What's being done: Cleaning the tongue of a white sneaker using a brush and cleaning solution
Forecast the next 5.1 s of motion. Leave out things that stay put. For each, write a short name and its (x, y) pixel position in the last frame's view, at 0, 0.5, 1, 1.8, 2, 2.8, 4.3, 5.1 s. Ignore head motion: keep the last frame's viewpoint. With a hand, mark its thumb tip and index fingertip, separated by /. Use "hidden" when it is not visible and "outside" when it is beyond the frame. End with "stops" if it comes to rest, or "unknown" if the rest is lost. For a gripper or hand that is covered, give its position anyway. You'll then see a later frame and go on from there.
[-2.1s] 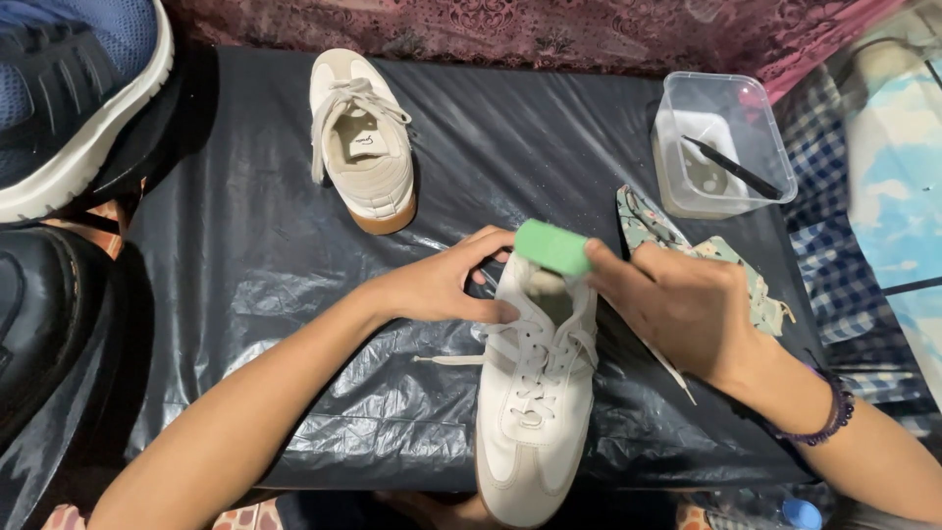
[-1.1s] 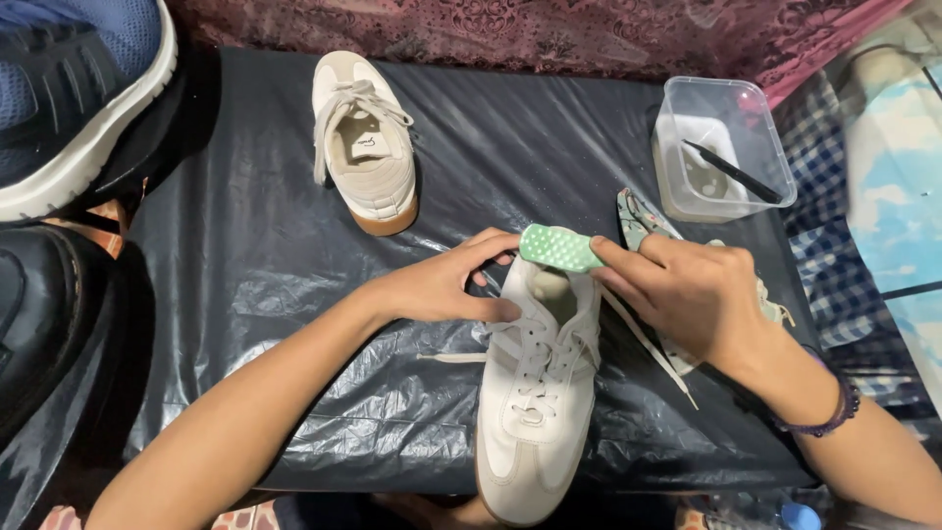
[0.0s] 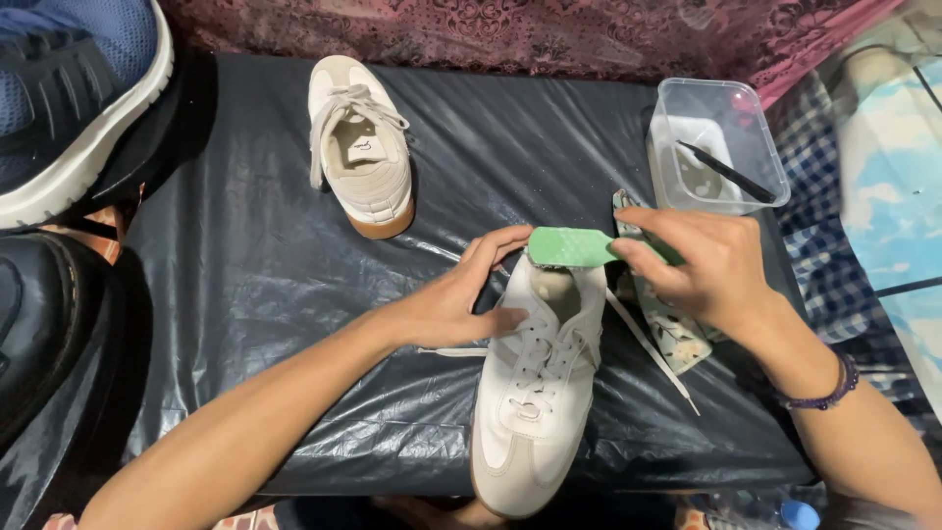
white sneaker with gum sole: (536, 377) (536, 364) (538, 367) (524, 380) (518, 377) (517, 377) (519, 383) (518, 389)
green scrub brush: (603, 249) (675, 210) (616, 243) (574, 233) (566, 232) (568, 223) (621, 238) (613, 244)
left hand: (522, 322)/(531, 230) (526, 342)/(545, 292) (529, 348)/(541, 296) (514, 279)/(495, 306) (525, 284)/(497, 310) (521, 276)/(539, 270) (514, 293)/(548, 260) (511, 294)/(526, 274)
right hand: (626, 244)/(623, 218) (699, 200)/(679, 201) (628, 249)/(629, 226) (569, 261)/(570, 261) (573, 256)/(578, 274) (578, 240)/(565, 269) (633, 240)/(637, 216) (620, 247)/(632, 229)

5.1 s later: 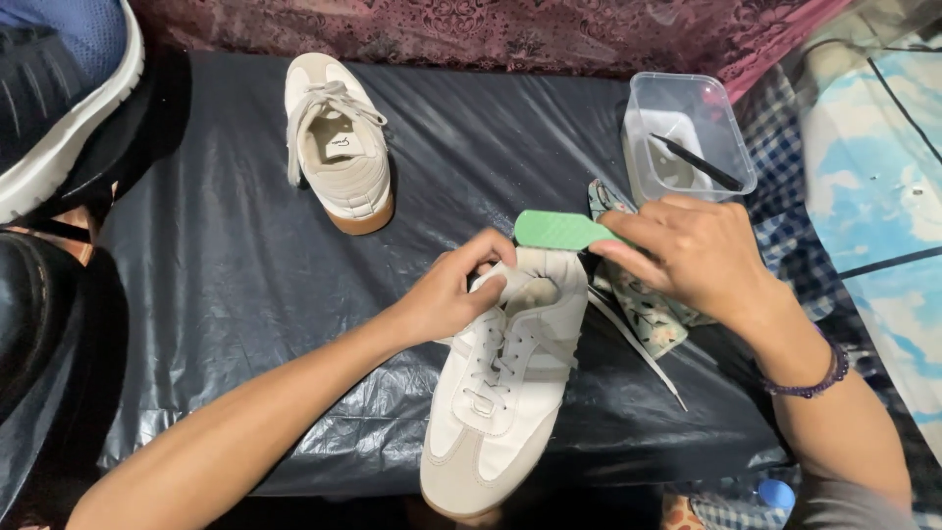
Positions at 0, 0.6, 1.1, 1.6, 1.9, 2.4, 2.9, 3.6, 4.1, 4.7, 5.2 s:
green scrub brush: (595, 236) (568, 279) (573, 279) (572, 264) (570, 268) (571, 262) (569, 264) (593, 241) (573, 280) (593, 255) (585, 265)
left hand: (496, 287)/(510, 266) (493, 291)/(522, 257) (484, 293)/(530, 246) (484, 293)/(532, 250) (479, 297)/(530, 250) (482, 300)/(538, 253) (481, 310)/(545, 259) (493, 315)/(545, 254) (497, 319)/(544, 234) (503, 324)/(532, 234) (503, 329)/(528, 242)
right hand: (601, 238)/(612, 221) (575, 279)/(586, 263) (586, 284)/(582, 258) (578, 270)/(580, 246) (575, 271)/(586, 254) (582, 238)/(602, 238) (578, 227)/(610, 240) (608, 199)/(640, 219) (593, 240)/(622, 256) (614, 207)/(646, 237) (605, 216)/(641, 252)

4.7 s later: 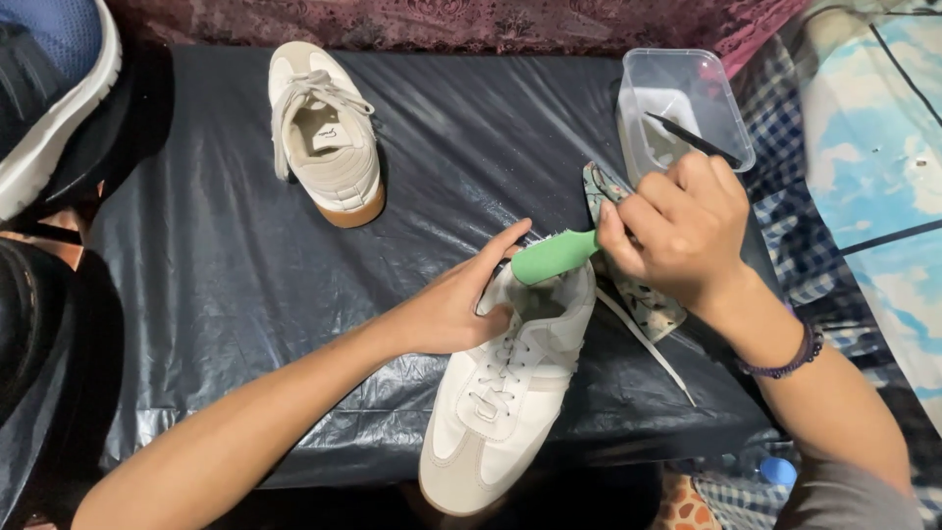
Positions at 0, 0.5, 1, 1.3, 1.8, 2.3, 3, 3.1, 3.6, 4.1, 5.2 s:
white sneaker with gum sole: (505, 377) (505, 383) (505, 383) (506, 379) (507, 379) (508, 375) (495, 326) (496, 325) (499, 331) stops
green scrub brush: (586, 244) (579, 255) (625, 213) (608, 227) (568, 265) (590, 238) (597, 191) (549, 245) (563, 211) (555, 218) (567, 198)
left hand: (498, 318)/(524, 226) (499, 323)/(521, 235) (501, 325)/(518, 234) (501, 324)/(524, 233) (506, 326)/(521, 231) (508, 325)/(513, 219) (482, 272)/(454, 191) (483, 269)/(449, 192) (485, 271)/(453, 200) stops
right hand: (605, 195)/(640, 224) (597, 204)/(635, 240) (663, 161)/(691, 209) (633, 179)/(667, 216) (590, 218)/(623, 253) (613, 200)/(656, 242) (610, 212)/(619, 181) (564, 254)/(564, 214) (576, 226)/(568, 195) (566, 219)/(567, 200) (590, 220)/(578, 196)

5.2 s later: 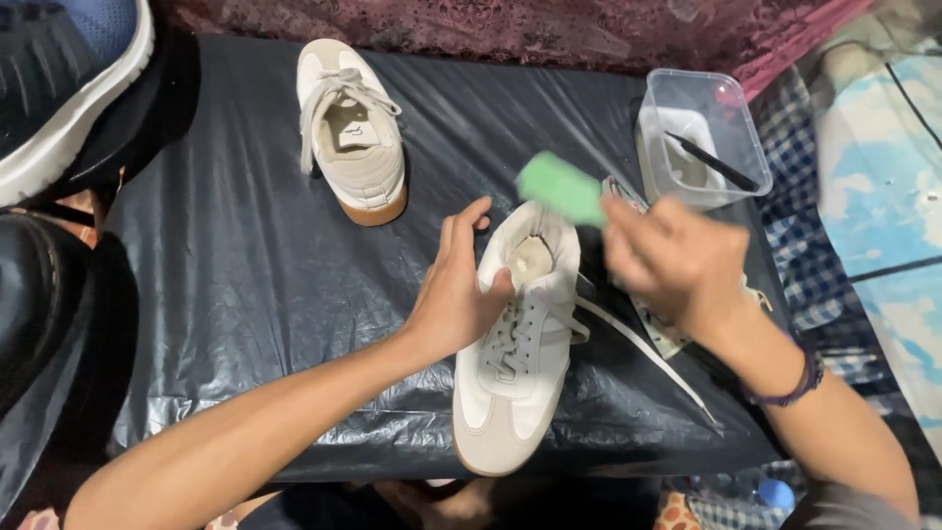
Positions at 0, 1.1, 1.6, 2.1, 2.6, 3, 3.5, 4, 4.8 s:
white sneaker with gum sole: (517, 336) (512, 338) (509, 341) (510, 341) (511, 341) (510, 338) (509, 344) (509, 349) (505, 352)
green scrub brush: (592, 205) (589, 200) (630, 223) (629, 208) (609, 230) (573, 246) (594, 253) (551, 256) (553, 240)
left hand: (503, 272)/(483, 198) (497, 276)/(491, 203) (495, 282)/(495, 212) (497, 283)/(498, 214) (509, 273)/(492, 211) (505, 270)/(501, 219) (495, 260)/(514, 232) (496, 279)/(533, 243) (483, 295)/(531, 236)
right hand: (613, 228)/(603, 203) (606, 217)/(593, 200) (661, 239)/(637, 214) (653, 229)/(637, 199) (637, 255)/(611, 226) (599, 257)/(582, 241) (620, 258)/(614, 242) (536, 261)/(574, 233) (543, 260)/(575, 219)

